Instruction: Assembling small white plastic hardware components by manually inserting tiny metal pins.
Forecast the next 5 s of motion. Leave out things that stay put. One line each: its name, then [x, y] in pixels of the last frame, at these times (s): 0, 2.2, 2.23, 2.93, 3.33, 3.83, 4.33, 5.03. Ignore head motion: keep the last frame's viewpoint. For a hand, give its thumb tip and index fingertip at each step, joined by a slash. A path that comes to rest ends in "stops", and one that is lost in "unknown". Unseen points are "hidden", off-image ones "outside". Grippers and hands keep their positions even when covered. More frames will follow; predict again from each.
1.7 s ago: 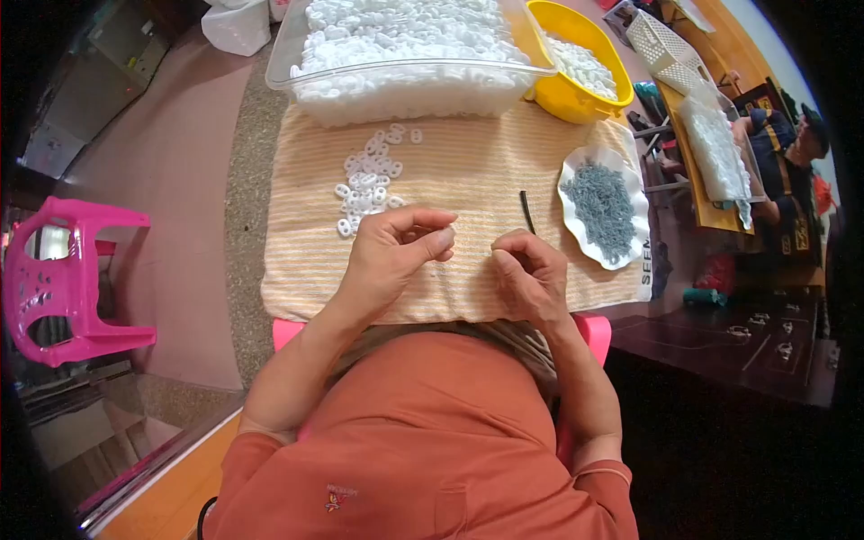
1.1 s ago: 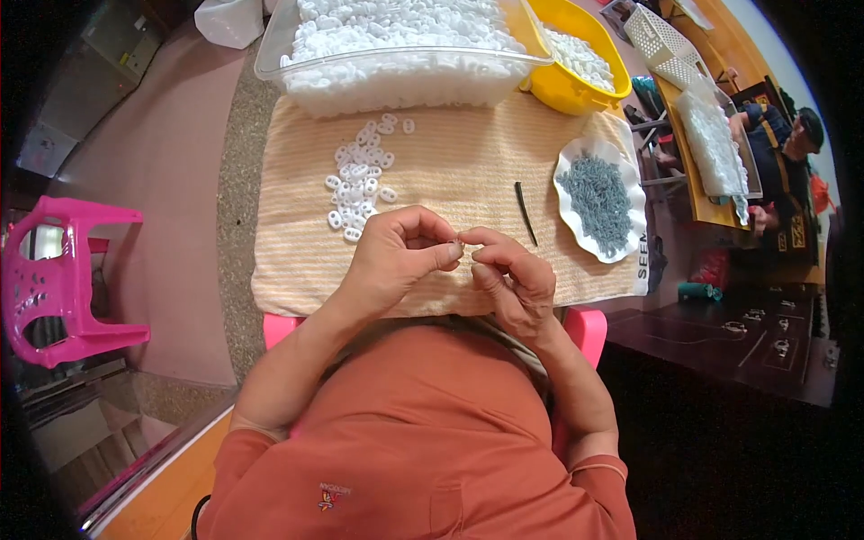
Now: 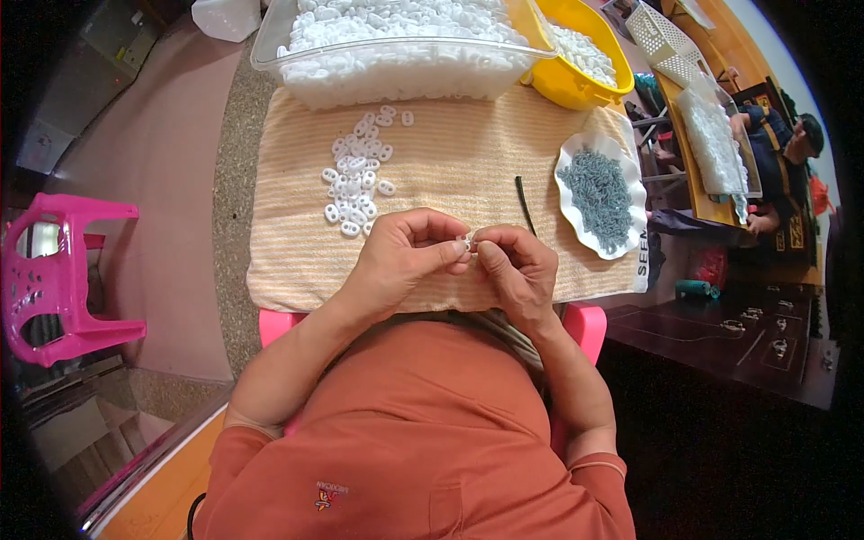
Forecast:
small white plastic insert: [467, 243] [470, 248] [470, 248] [471, 248] [467, 241] [479, 256] [473, 249] [453, 225]
tiny metal pin: [474, 252] hidden hidden [480, 246] [476, 240] [491, 253] [485, 247] [464, 221]
left hand: [460, 245]/[466, 232] [465, 250]/[470, 238] [466, 251]/[470, 239] [466, 250]/[471, 240] [460, 243]/[464, 231] [466, 264]/[473, 248] [461, 262]/[468, 241] [445, 231]/[451, 221]
right hand: [483, 246]/[477, 239] [484, 247]/[476, 250] [484, 247]/[476, 251] [492, 240]/[476, 243] [499, 233]/[485, 236] [448, 196]/[445, 187] [399, 157]/[403, 147] [472, 203]/[464, 181]

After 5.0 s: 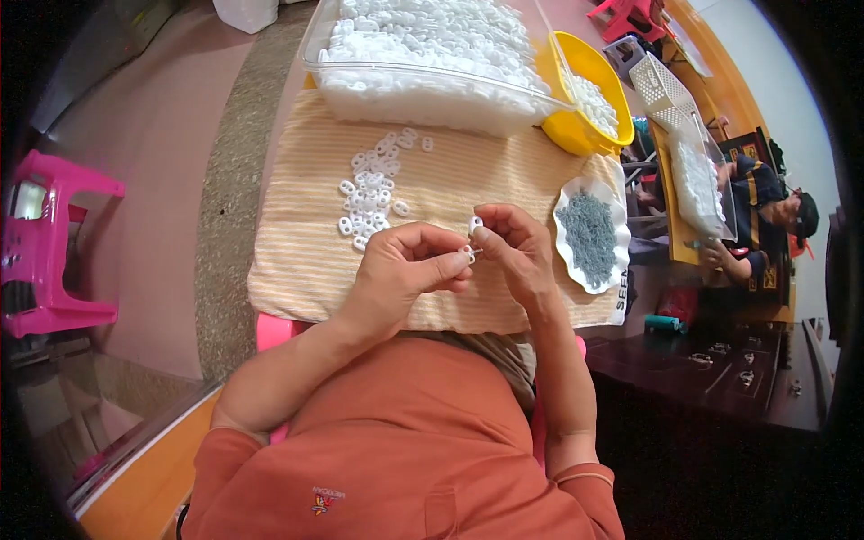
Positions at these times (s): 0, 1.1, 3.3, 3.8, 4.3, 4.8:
white oval two-hole plastic housing: [475, 225] [481, 243] [480, 251] [479, 253] [476, 256] [474, 258]
right hand: [479, 232]/[473, 211] [483, 253]/[479, 233] [481, 262]/[477, 237] [480, 264]/[478, 239] [476, 266]/[472, 242] [474, 270]/[471, 245]

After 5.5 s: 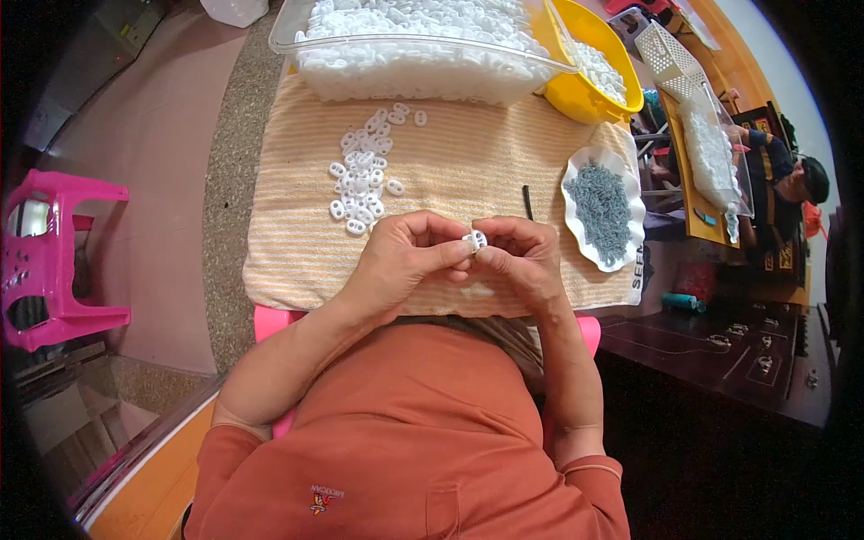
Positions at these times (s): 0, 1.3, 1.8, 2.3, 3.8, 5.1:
white oval two-hole plastic housing: [478, 240] [481, 261] [485, 257] hidden hidden hidden
left hand: [466, 244]/[469, 235] [475, 260]/[471, 260] [473, 257]/[470, 257] [474, 255]/[478, 250] [490, 284]/[485, 277] [489, 279]/[480, 272]
right hand: [480, 252]/[473, 225] [478, 277]/[478, 252] [479, 272]/[483, 254] [616, 106]/[611, 104] [418, 182]/[412, 169] [399, 142]/[398, 128]

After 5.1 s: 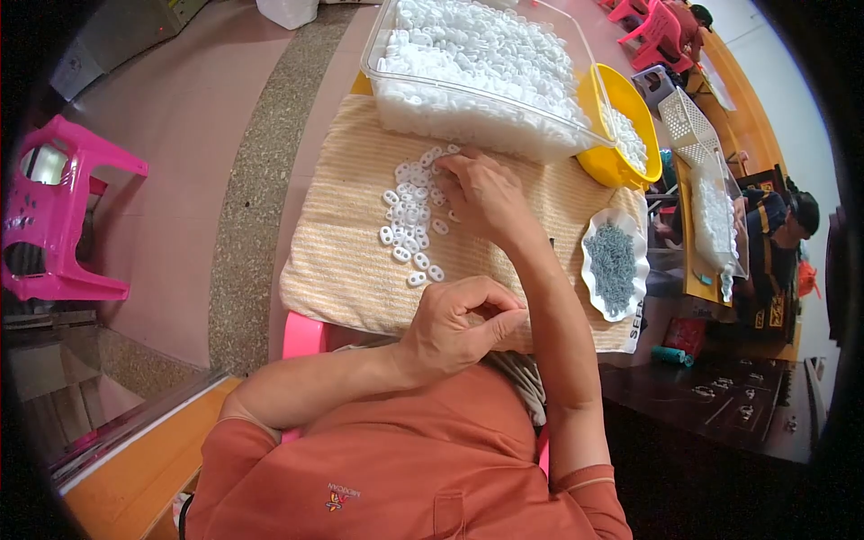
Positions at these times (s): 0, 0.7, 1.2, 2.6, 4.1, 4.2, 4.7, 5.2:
small white plastic insert: hidden hidden hidden hidden [482, 239] [480, 241] [490, 261] [495, 273]
left hand: [520, 317]/[513, 310] [513, 309]/[512, 305] [513, 308]/[511, 303] [517, 308]/[510, 305] [479, 251]/[478, 249] [475, 247]/[476, 249] [486, 267]/[489, 255] [489, 275]/[491, 264]
right hand: [448, 181]/[447, 167] [447, 186]/[454, 178] [457, 177]/[460, 156] [440, 195]/[441, 179] [488, 245]/[483, 234] [489, 249]/[481, 238] [500, 253]/[493, 248] [514, 269]/[515, 263]

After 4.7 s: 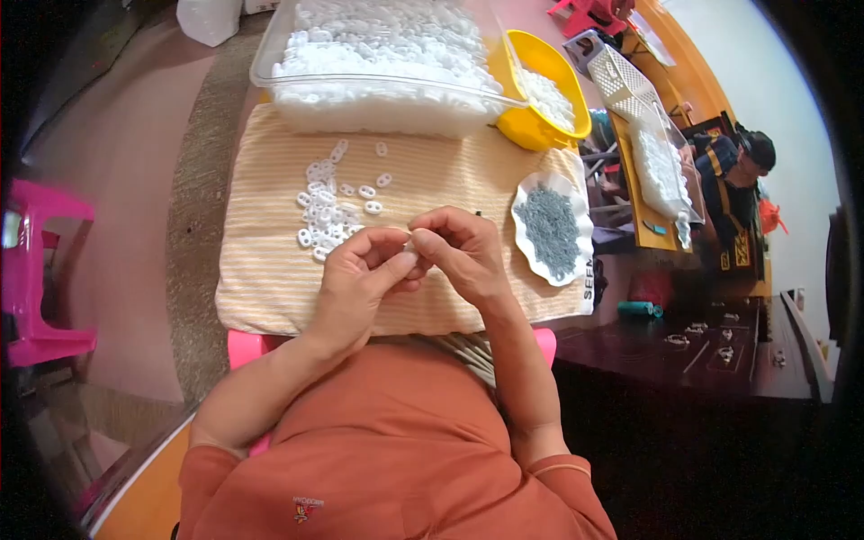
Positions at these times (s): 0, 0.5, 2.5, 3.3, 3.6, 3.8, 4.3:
small white plastic insert: [409, 246] [417, 257] [420, 265] [421, 266] [425, 270] [429, 273] [437, 275]
left hand: [405, 253]/[408, 239] [410, 259]/[412, 248] [420, 272]/[417, 262] [421, 271]/[418, 263] [423, 273]/[421, 266] [425, 276]/[425, 271] [430, 276]/[431, 271]
right hand: [418, 236]/[411, 231] [439, 249]/[439, 243] [554, 218]/[557, 211] [558, 225]/[560, 221] [555, 226]/[557, 229] [539, 232]/[537, 235] [450, 276]/[449, 275]

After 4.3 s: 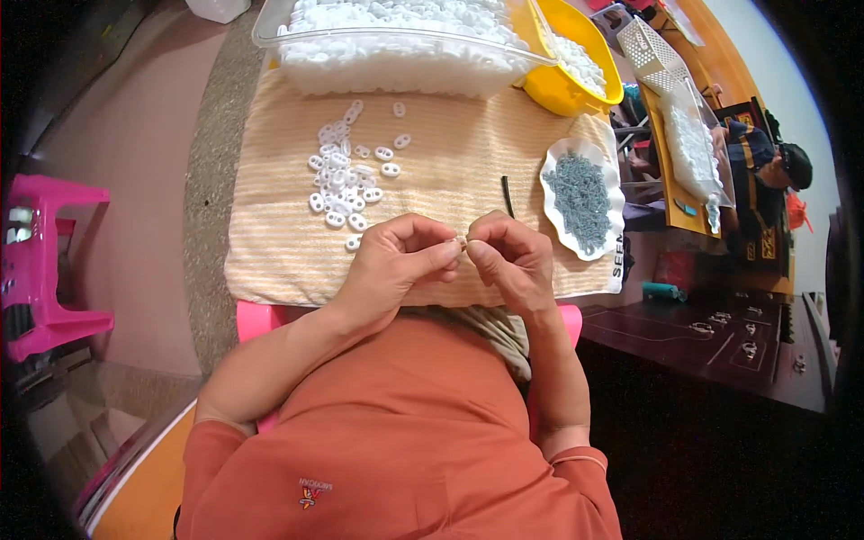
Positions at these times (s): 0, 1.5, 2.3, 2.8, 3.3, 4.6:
right hand: [473, 245]/[472, 244] [466, 242]/[462, 241] [464, 244]/[462, 242] [463, 245]/[459, 244] [460, 245]/[459, 252] [460, 238]/[453, 251]

